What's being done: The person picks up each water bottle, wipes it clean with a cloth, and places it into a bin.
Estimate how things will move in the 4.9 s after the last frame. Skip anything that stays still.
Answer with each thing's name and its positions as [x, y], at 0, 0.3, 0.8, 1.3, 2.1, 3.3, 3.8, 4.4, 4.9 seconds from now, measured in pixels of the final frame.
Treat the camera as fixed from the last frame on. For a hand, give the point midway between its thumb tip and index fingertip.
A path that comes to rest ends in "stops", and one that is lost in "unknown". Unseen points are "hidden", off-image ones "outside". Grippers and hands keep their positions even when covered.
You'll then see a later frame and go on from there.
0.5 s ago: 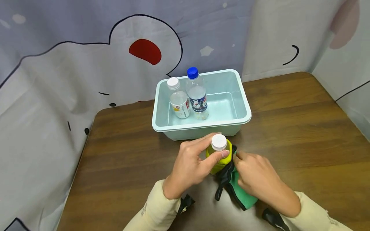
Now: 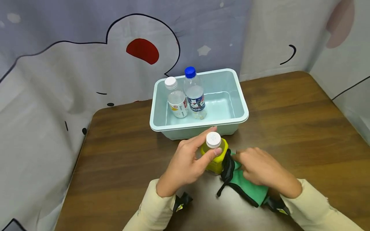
yellow bottle with white cap: [214, 153] [213, 150] [214, 150] [213, 150] [212, 151] [211, 149] [211, 148] [211, 151] [208, 137]
green cloth with black trim: [242, 180] [238, 158] [237, 160] [241, 176] [236, 158] [235, 158] [234, 156] [239, 175] [242, 178]
left hand: [216, 139] [211, 132] [211, 133] [213, 135] [211, 134] [213, 134] [212, 135] [215, 143] [212, 131]
right hand: [237, 163] [237, 140] [238, 146] [234, 159] [235, 141] [235, 140] [233, 142] [233, 159] [236, 162]

